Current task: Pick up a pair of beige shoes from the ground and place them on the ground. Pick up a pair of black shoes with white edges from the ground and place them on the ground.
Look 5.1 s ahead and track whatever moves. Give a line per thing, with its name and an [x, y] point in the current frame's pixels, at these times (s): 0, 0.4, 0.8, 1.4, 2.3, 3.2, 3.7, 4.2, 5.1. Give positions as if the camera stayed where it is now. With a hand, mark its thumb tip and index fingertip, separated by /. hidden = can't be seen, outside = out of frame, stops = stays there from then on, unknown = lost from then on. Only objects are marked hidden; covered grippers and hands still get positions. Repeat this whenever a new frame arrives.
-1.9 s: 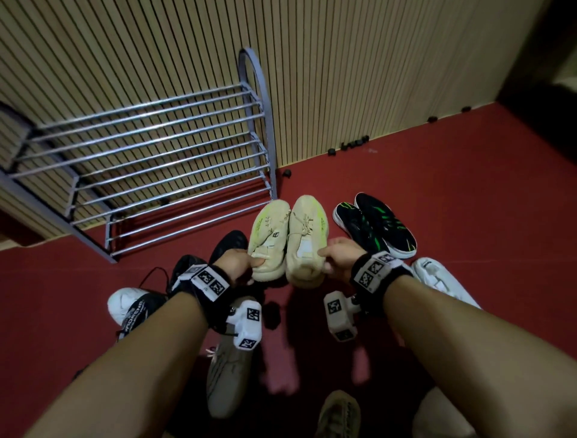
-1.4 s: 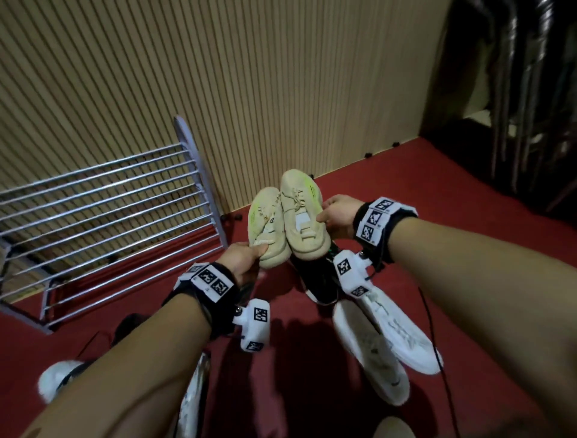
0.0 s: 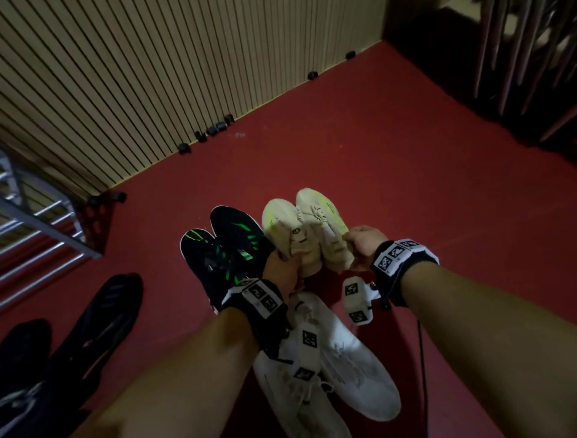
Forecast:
beige sneaker with lime accents: [325, 228] [329, 220] [328, 219] [310, 219] stops
left hand: [298, 254]/[300, 255] [320, 266]/[310, 251] [328, 267]/[321, 253] [265, 257]/[259, 255] outside outside outside outside outside
right hand: [345, 241]/[345, 241] [347, 240]/[356, 234] [339, 252]/[351, 239] [288, 219]/[304, 203] [16, 382]/[10, 387] outside [1, 412]/[60, 388] outside/[1, 427] outside

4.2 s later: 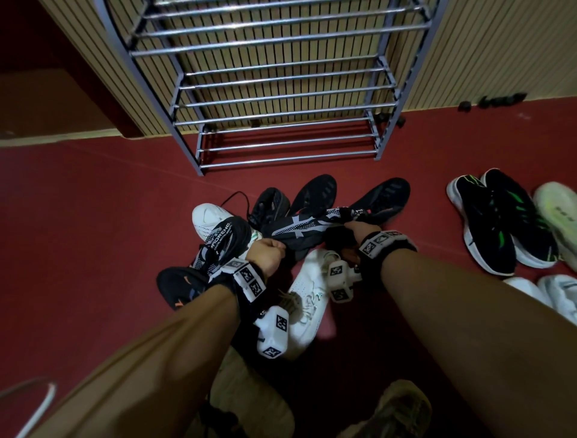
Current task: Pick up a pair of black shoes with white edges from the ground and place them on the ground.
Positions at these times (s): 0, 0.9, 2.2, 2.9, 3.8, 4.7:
black sneaker with white pattern: [308, 228] [301, 223] [320, 226] [408, 224] outside outside
black sneaker with white pattern: [222, 246] [228, 239] [239, 229] [327, 196] [544, 142] outside
left hand: [281, 253]/[286, 250] [230, 252]/[241, 259] [244, 240]/[238, 238] [320, 231]/[324, 209] [574, 171]/outside outside
right hand: [341, 225]/[343, 226] [333, 198]/[334, 189] [351, 193]/[350, 179] [434, 171]/[423, 184] outside outside

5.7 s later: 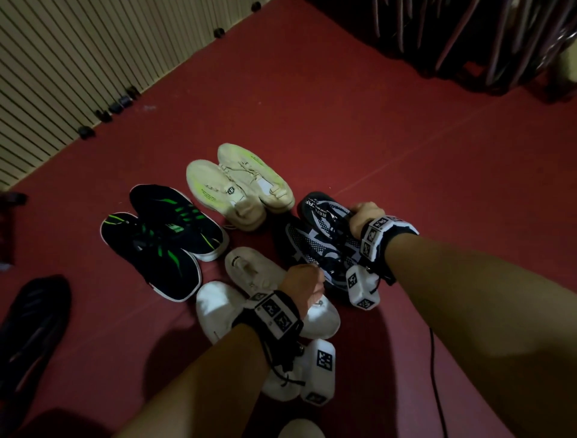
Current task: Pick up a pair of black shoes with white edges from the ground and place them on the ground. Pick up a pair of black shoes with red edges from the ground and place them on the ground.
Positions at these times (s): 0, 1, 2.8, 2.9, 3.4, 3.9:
black sneaker with white pattern: [335, 226] [327, 245] hidden hidden hidden hidden
black sneaker with white pattern: [313, 252] [290, 249] stops
black sneaker with red accents: [29, 341] [29, 341] [29, 341] [29, 341] [15, 357] [19, 356]
left hand: [316, 283]/[321, 275] [289, 275]/[290, 268] outside outside outside outside
right hand: [354, 219]/[348, 215] [304, 220]/[308, 215] outside/[8, 406] outside/[11, 409] outside/[24, 408] outside/[30, 405]

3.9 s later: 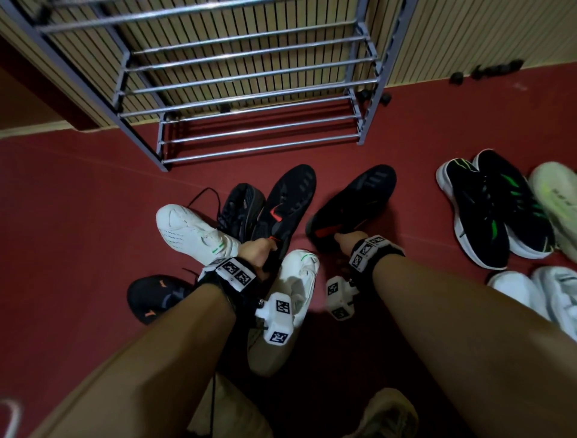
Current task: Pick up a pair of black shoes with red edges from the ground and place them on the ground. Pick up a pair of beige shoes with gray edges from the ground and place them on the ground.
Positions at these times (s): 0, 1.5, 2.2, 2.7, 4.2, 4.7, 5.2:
black sneaker with red accents: [283, 211] [355, 201] [380, 212] [380, 211] [386, 215] stops
black sneaker with red accents: [352, 207] [411, 207] [426, 209] [425, 210] [431, 214] stops
beige sneaker with gray stripe: [386, 416] [386, 416] [386, 416] [386, 416] [386, 416] [386, 416] outside
left hand: [277, 247]/[277, 244] [363, 247]/[357, 230] [394, 254]/[382, 236] [392, 260]/[382, 249] [326, 320]/[331, 317] [323, 313]/[327, 306] [323, 311]/[325, 308]
right hand: [333, 236]/[338, 240] [430, 238]/[417, 232] [463, 243]/[458, 229] [459, 247]/[452, 239] [381, 391]/[370, 365] unknown

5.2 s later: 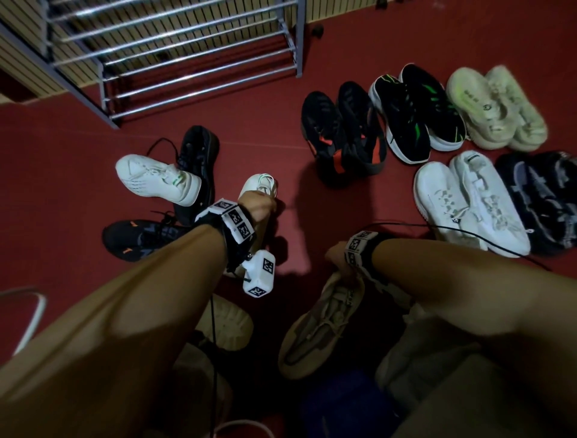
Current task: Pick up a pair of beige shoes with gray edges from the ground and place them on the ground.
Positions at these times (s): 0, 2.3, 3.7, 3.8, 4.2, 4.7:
beige sneaker with gray stripe: [321, 325] [251, 209] [401, 204] [397, 211] [396, 226] [398, 229]
beige sneaker with gray stripe: [224, 323] [206, 312] [363, 220] [362, 225] [361, 233] [365, 234]
left hand: [274, 209]/[274, 205] [189, 265]/[187, 268] [343, 169]/[344, 174] [340, 178]/[344, 181] [343, 187]/[341, 185] [347, 192]/[345, 186]
right hand: [347, 287]/[340, 268] [234, 161]/[220, 147] [392, 149]/[389, 137] [388, 161]/[383, 147] [380, 183]/[376, 171] [388, 182]/[389, 179]

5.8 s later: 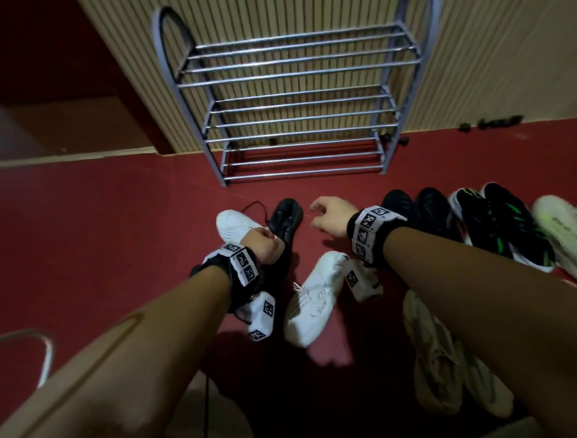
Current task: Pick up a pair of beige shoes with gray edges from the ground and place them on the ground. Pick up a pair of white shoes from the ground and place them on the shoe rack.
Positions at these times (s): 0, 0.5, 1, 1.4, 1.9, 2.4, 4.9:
white sneaker with green marks: [240, 227] [240, 227] [250, 235] [251, 234] [254, 237] [309, 231] [322, 225]
white sneaker with green marks: [316, 298] [316, 298] [316, 298] [319, 300] [333, 285] [373, 231] [353, 226]
left hand: [276, 244]/[279, 240] [274, 251]/[270, 262] [274, 239]/[274, 253] [272, 251]/[273, 253] [263, 256]/[263, 259] [310, 263]/[312, 264] unknown
right hand: [313, 221]/[310, 210] [329, 254]/[327, 242] [326, 266]/[322, 251] [335, 267]/[335, 253] [364, 262]/[366, 260] [386, 247]/[385, 246] [285, 246]/[289, 247]

